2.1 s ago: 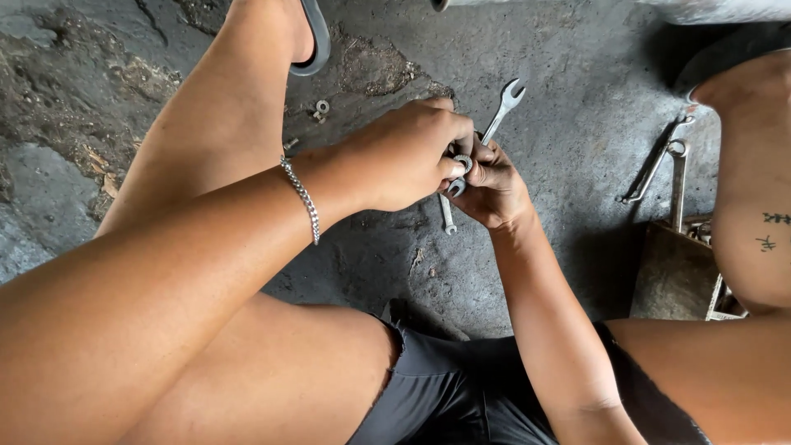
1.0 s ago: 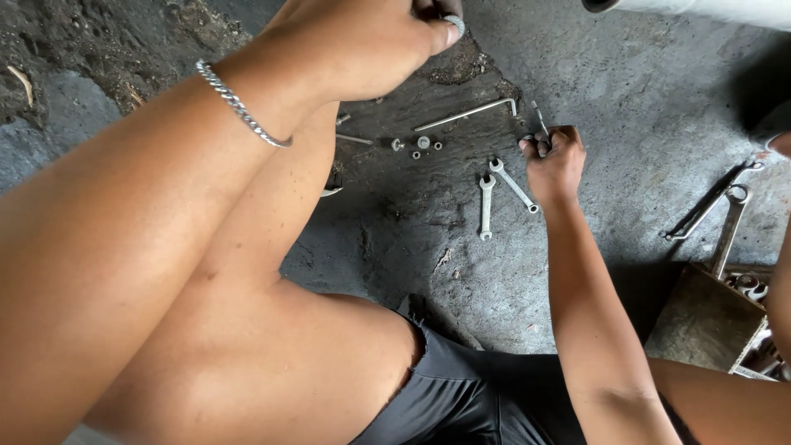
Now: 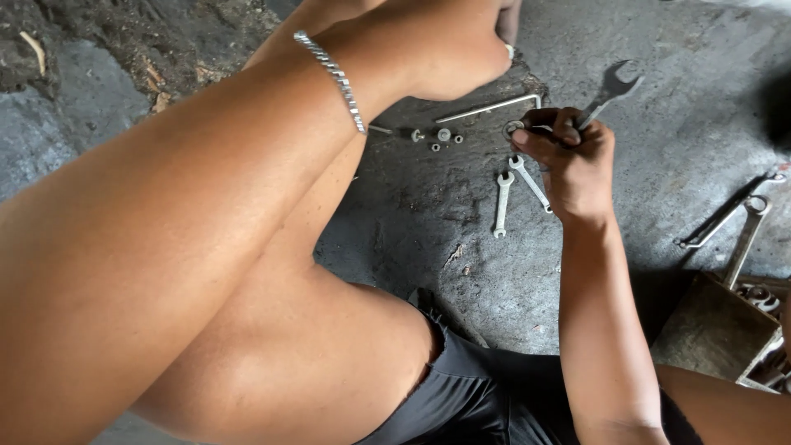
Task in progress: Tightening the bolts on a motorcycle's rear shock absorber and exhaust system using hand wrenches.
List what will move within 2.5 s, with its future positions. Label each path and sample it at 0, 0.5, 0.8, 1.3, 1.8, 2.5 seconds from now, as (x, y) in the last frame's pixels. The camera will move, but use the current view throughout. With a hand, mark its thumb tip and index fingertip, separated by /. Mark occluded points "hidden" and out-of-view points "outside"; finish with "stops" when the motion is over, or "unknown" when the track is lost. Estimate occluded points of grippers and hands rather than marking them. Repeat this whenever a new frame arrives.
large open-end wrench: (586, 116) (630, 116) (646, 114) (652, 117) (663, 120) (661, 111)
bolt with washer: (509, 52) (538, 90) (555, 112) (559, 102) (553, 101) (545, 102)
flat metal washer: (515, 129) (551, 116) (571, 110) (562, 104) (558, 103) (549, 109)
left hand: (489, 53)/(501, 58) (535, 113)/(523, 96) (562, 124)/(546, 102) (563, 120)/(557, 105) (553, 115)/(564, 88) (534, 104)/(554, 104)
right hand: (520, 140)/(569, 152) (555, 126)/(603, 147) (570, 124)/(615, 147) (564, 124)/(616, 149) (569, 115)/(623, 152) (560, 131)/(621, 148)

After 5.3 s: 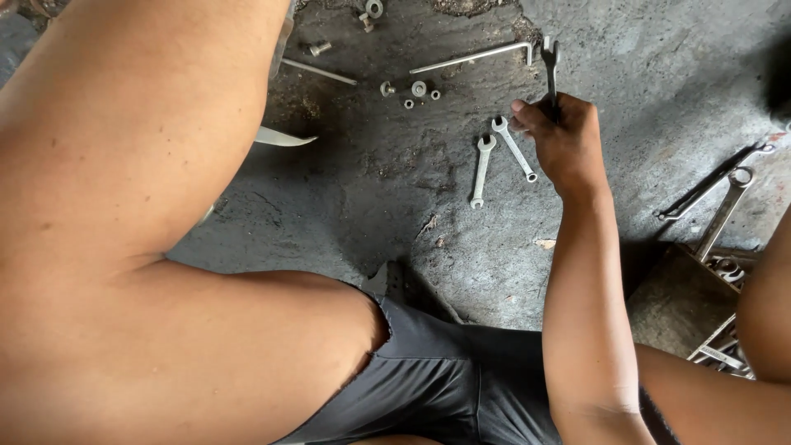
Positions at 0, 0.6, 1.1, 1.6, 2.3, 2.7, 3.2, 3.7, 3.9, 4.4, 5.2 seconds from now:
large open-end wrench: (552, 91) (576, 87) (558, 94) (582, 95) (711, 221) outside outside outside outside outside outside
bolt with washer: hidden hidden hidden hidden (767, 162) outside outside outside hidden hidden hidden
left hand: (405, 27)/(414, 14) (363, 33)/(371, 13) unknown
right hand: (508, 102)/(519, 123) (527, 97)/(534, 111) (508, 109)/(509, 116) (512, 118)/(514, 118) (635, 216)/(647, 249) outside outside outside outside outside outside

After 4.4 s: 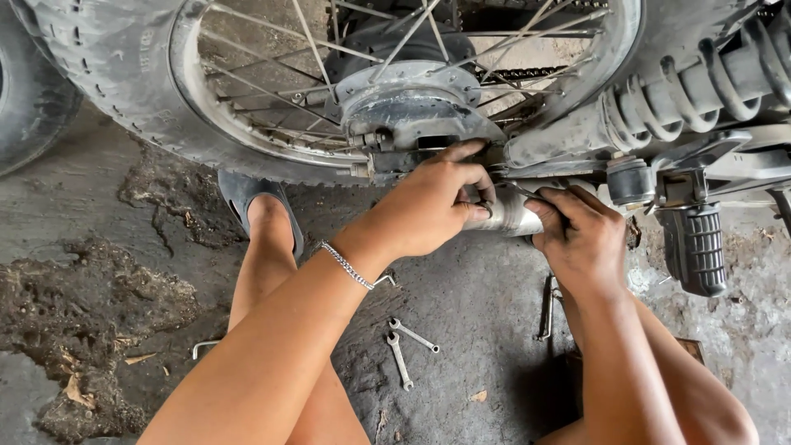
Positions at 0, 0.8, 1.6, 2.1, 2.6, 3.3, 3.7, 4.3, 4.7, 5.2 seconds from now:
large open-end wrench: (541, 200) (486, 217) (541, 207) (546, 200) (548, 206) (532, 215) (544, 204) (554, 200) stops
bolt with washer: (484, 206) (470, 187) (436, 204) (437, 206) (435, 208) (432, 213) stops
left hand: (487, 216)/(486, 203) (473, 194)/(478, 184) (436, 207)/(437, 199) (436, 206)/(438, 203) (429, 217)/(438, 206) (433, 217)/(430, 210) (418, 222)/(431, 218) stops
right hand: (528, 206)/(538, 200) (496, 220)/(473, 242) (545, 210)/(552, 213) (550, 205)/(555, 207) (535, 233)/(549, 205) (530, 219)/(540, 214) (544, 210)/(551, 207) (574, 202)/(564, 201) (556, 211)/(560, 202) (558, 203)/(558, 201)

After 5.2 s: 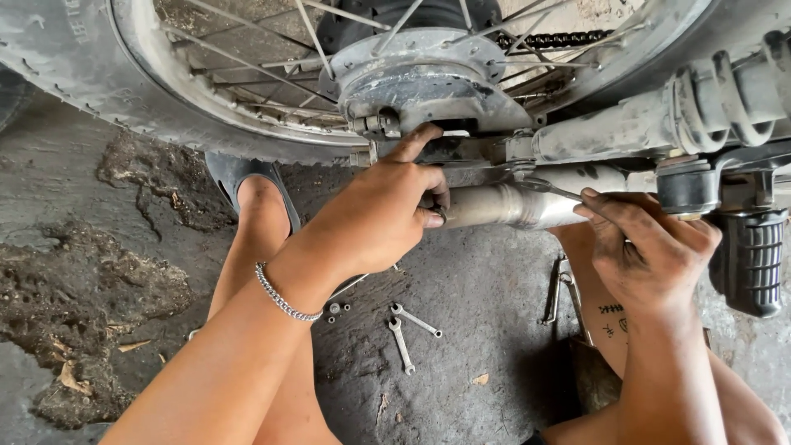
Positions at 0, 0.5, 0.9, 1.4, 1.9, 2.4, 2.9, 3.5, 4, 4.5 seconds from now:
large open-end wrench: (578, 199) (592, 203) (578, 198) (566, 198) (528, 212) (510, 221) (563, 209) (560, 199) (505, 222) (570, 208)
left hand: (429, 220)/(438, 213) (430, 221)/(435, 218) (426, 221)/(433, 222) (427, 215)/(441, 216) (437, 217)/(442, 208) (415, 209)/(441, 202) (436, 215)/(439, 206) (437, 215)/(440, 208) (431, 212)/(441, 199) (440, 215)/(441, 199)
right hand: (586, 200)/(587, 197) (596, 209)/(608, 205) (573, 205)/(590, 199) (558, 207)/(574, 200) (521, 225)/(532, 232) (511, 225)/(510, 238) (560, 217)/(571, 200) (548, 203)/(556, 184) (509, 226)/(495, 231) (579, 215)/(586, 211)

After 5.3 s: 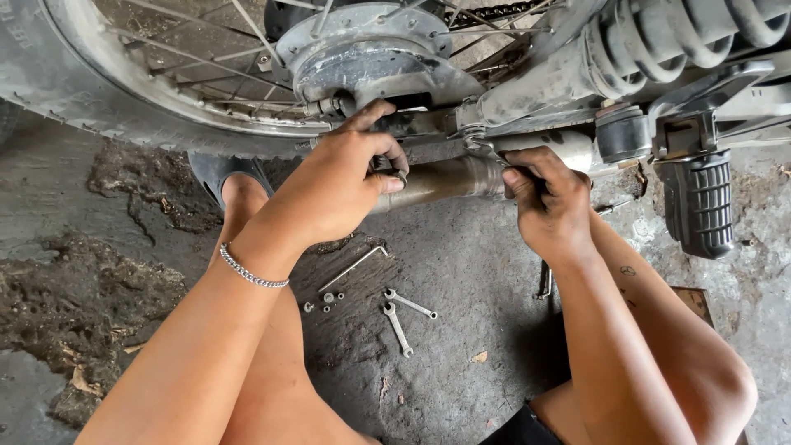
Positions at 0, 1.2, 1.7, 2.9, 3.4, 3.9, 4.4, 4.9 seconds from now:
large open-end wrench: (513, 168) (522, 168) (530, 158) hidden hidden hidden hidden (519, 173)
bolt with washer: (398, 177) (396, 177) (395, 179) (390, 172) (389, 170) (386, 169) (381, 167) (386, 161)
left hand: (398, 187)/(402, 177) (398, 188)/(398, 179) (397, 189)/(398, 179) (395, 182)/(392, 172) (397, 180)/(396, 145) (391, 175)/(383, 176) (386, 175)/(386, 175) (390, 162)/(390, 151)
right hand: (507, 173)/(509, 164) (524, 172)/(528, 162) (550, 163)/(536, 147) (553, 119)/(557, 134) (443, 154)/(473, 163) (446, 165)/(475, 163) (520, 170)/(521, 150) (552, 198)/(524, 174)

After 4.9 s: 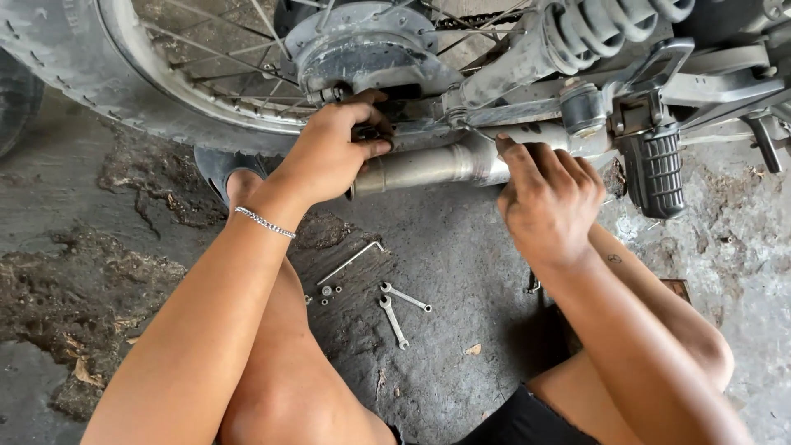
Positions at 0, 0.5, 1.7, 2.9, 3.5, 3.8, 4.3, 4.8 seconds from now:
large open-end wrench: (501, 145) (491, 150) (443, 156) hidden hidden hidden hidden hidden
left hand: (387, 140)/(386, 131) (392, 136)/(395, 127) (395, 136)/(394, 129) (386, 138)/(388, 135) (383, 136)/(394, 118) (364, 134)/(380, 139) (383, 140)/(395, 109) (384, 137)/(386, 137)
right hand: (530, 166)/(505, 145) (489, 159)/(490, 150) (439, 165)/(450, 145) (539, 91)/(556, 112) (408, 101)/(439, 116) (396, 137)/(428, 130) (425, 112)/(455, 131) (517, 116)/(510, 118)

